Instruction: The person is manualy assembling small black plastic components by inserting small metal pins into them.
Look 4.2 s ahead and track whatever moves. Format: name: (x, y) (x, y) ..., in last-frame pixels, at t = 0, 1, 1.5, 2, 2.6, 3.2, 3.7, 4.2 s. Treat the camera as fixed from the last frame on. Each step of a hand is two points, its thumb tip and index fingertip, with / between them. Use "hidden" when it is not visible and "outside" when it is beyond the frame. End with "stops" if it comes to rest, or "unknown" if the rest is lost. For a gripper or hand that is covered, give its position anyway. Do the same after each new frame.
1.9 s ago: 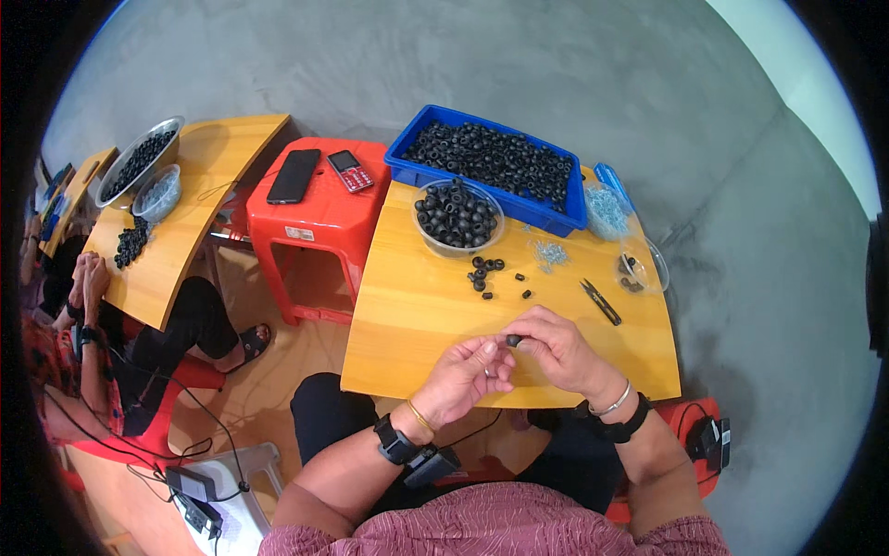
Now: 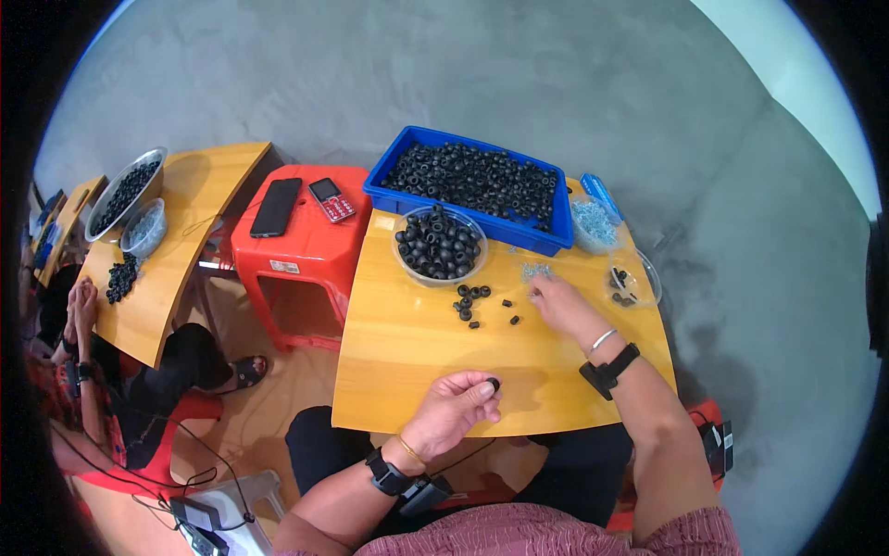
black plastic ball socket: (493, 384) (481, 369) (486, 375) (489, 373) (487, 378) (495, 382) (491, 378) (487, 370)
small metal pin: hidden hidden hidden (537, 312) (508, 369) (501, 381) (496, 381) (490, 370)
left hand: (486, 386)/(496, 382) (475, 369)/(486, 371) (481, 378)/(490, 374) (482, 378)/(493, 366) (480, 382)/(494, 374) (491, 388)/(498, 377) (483, 380)/(492, 376) (477, 375)/(491, 367)
right hand: (533, 297)/(533, 290) (550, 335)/(551, 322) (549, 302)/(552, 292) (534, 317)/(537, 308) (518, 371)/(516, 362) (505, 383)/(508, 378) (511, 387)/(505, 370) (523, 320)/(520, 311)

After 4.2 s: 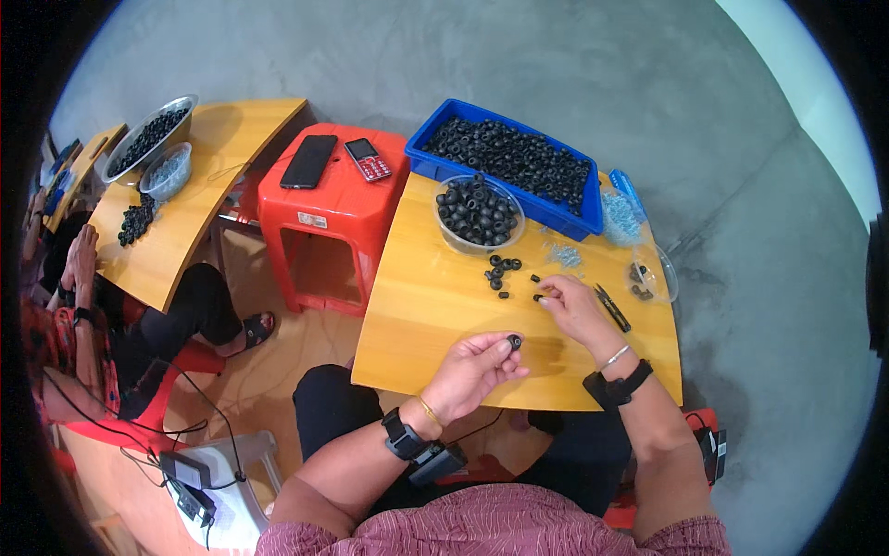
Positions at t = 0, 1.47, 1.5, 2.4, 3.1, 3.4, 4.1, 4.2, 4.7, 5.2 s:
black plastic ball socket: (514, 342) (519, 348) (518, 348) (524, 362) (526, 361) (522, 361) (530, 358) (529, 360) (526, 360) (540, 359)
small black plastic cylinder: (538, 297) (528, 350) (528, 351) (529, 363) (533, 362) (534, 363) (536, 366) (536, 366) (535, 364) (542, 367)
left hand: (504, 345)/(518, 339) (512, 348)/(525, 343) (512, 348)/(526, 344) (516, 358)/(527, 356) (515, 356)/(525, 361) (520, 361)/(529, 368) (515, 354)/(526, 364) (513, 353)/(526, 363) (515, 357)/(525, 363) (521, 360)/(526, 350)
right hand: (548, 299)/(546, 290) (535, 347)/(539, 347) (534, 347)/(538, 347) (529, 365)/(541, 363) (530, 370)/(521, 349) (521, 373)/(517, 350) (540, 371)/(528, 347) (537, 373)/(526, 349) (531, 372)/(521, 349) (539, 375)/(533, 347)

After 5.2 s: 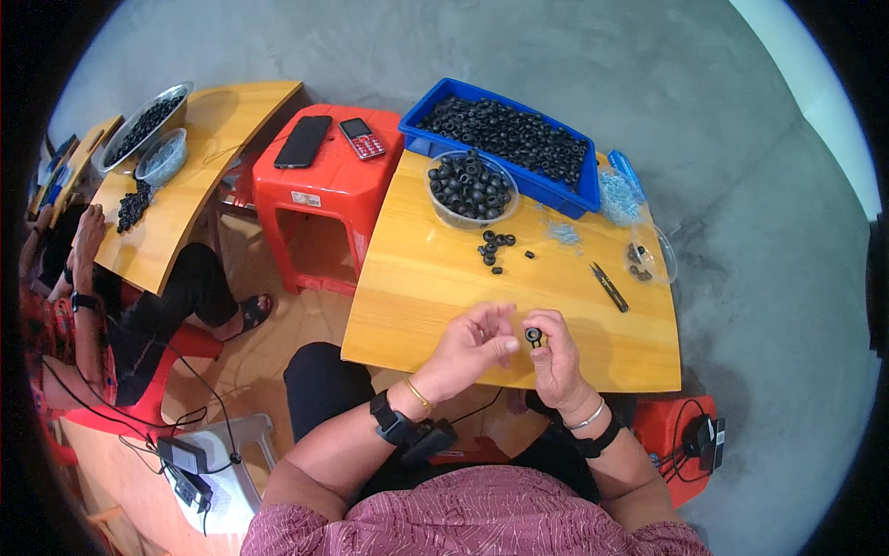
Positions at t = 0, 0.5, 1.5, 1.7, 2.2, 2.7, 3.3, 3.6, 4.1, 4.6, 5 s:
black plastic ball socket: (533, 335) (518, 339) (517, 346) (514, 342) (510, 347) (509, 346) (508, 343) (507, 341) (509, 330) (522, 349) hidden
left hand: (514, 337)/(520, 327) (523, 362)/(526, 322) (514, 338)/(518, 347) (510, 340)/(513, 344) (504, 351)/(504, 344) (502, 356)/(504, 348) (502, 354)/(499, 350) (502, 344)/(501, 337) (501, 332)/(505, 332) (510, 349)/(513, 352) (517, 347)/(526, 341)
right hand: (533, 351)/(527, 323) (515, 351)/(516, 327) (514, 357)/(512, 331) (514, 350)/(524, 339) (514, 354)/(521, 355) (522, 351)/(522, 351) (519, 352)/(514, 353) (519, 340)/(519, 343) (516, 339)/(520, 330) (531, 350)/(532, 337) (634, 253)/(641, 239)

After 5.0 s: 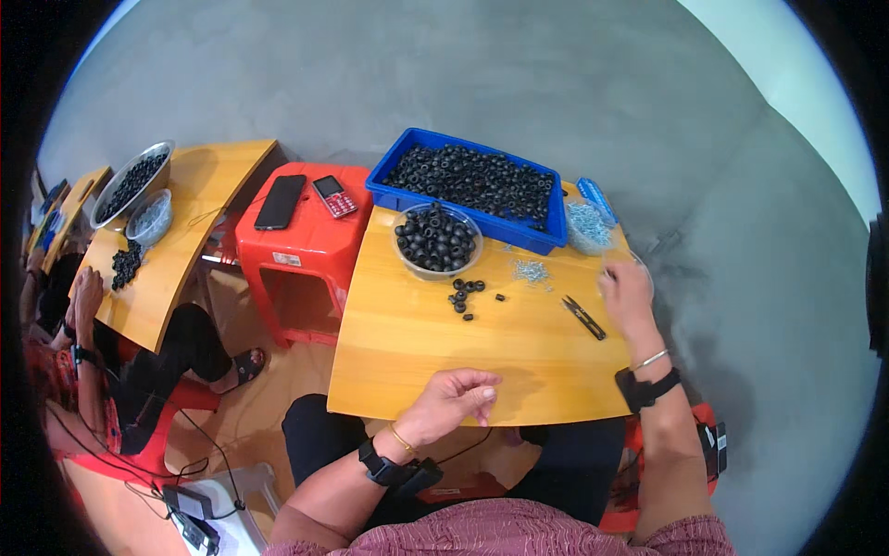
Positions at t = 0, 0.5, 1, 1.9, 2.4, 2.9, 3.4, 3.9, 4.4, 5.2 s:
black plastic ball socket: (479, 285) (474, 282) (490, 302) (465, 365) (460, 362) (469, 369) stops
small metal pin: hidden hidden hidden hidden hidden hidden hidden (517, 326) (494, 361) (481, 367)
left hand: (490, 389)/(500, 381) (484, 392)/(497, 387) (469, 367)/(482, 355) (459, 356)/(474, 365) (461, 362)/(475, 349) (469, 374)/(478, 367) (468, 374)/(479, 369) (463, 367)/(474, 359) (465, 369)/(476, 358) (471, 370)/(480, 363)
right hand: (603, 281)/(607, 266) (484, 293)/(485, 279) (498, 311)/(496, 301) (485, 369)/(466, 359) (508, 351)/(502, 340) (541, 295)/(542, 292) (533, 292)/(534, 289) (519, 329)/(518, 328) (504, 358)/(499, 353) (496, 369)/(491, 358)

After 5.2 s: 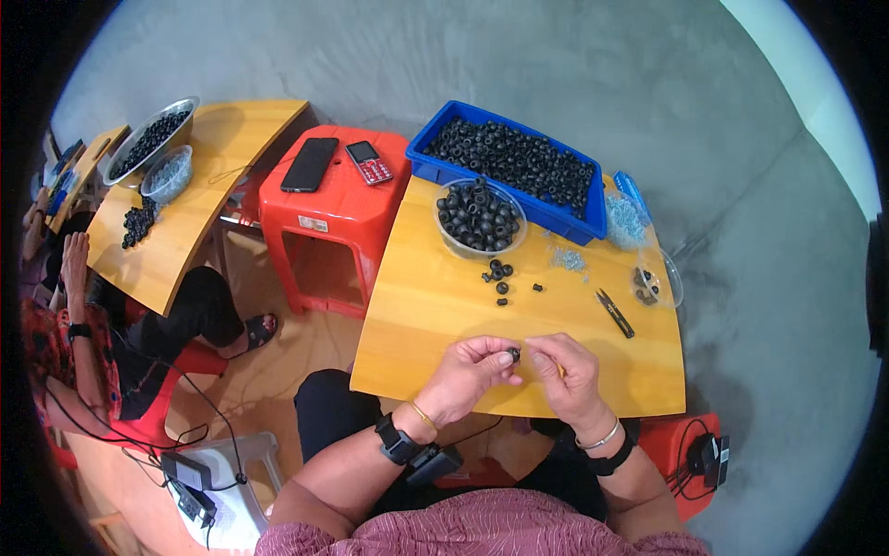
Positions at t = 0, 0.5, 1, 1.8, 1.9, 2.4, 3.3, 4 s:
small black plastic cylinder: (538, 288) (537, 288) (535, 312) (520, 347) (520, 347) (518, 355) (519, 360) (520, 363)
right hand: (535, 357)/(531, 346) (546, 288)/(549, 283) (538, 312)/(537, 310) (530, 345)/(527, 339) (530, 345)/(527, 339) (525, 355)/(527, 352) (525, 365)/(528, 360) (528, 367)/(531, 367)

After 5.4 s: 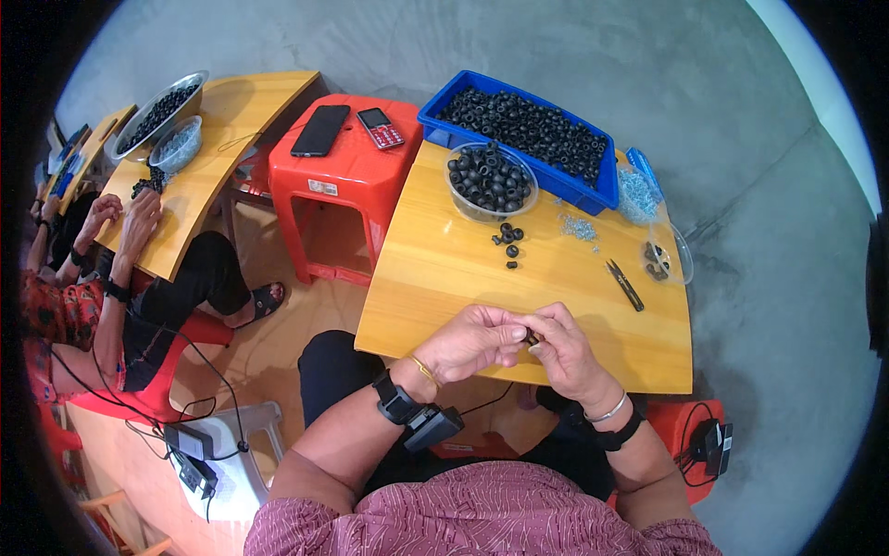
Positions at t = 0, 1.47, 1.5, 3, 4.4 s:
left hand: (522, 328)/(528, 331) (521, 323)/(527, 334) (521, 323)/(526, 334) (533, 365)/(537, 322) (520, 347)/(519, 343)
right hand: (533, 348)/(523, 319) (524, 346)/(524, 320) (524, 347)/(523, 321) (526, 352)/(529, 338) (527, 352)/(540, 352)

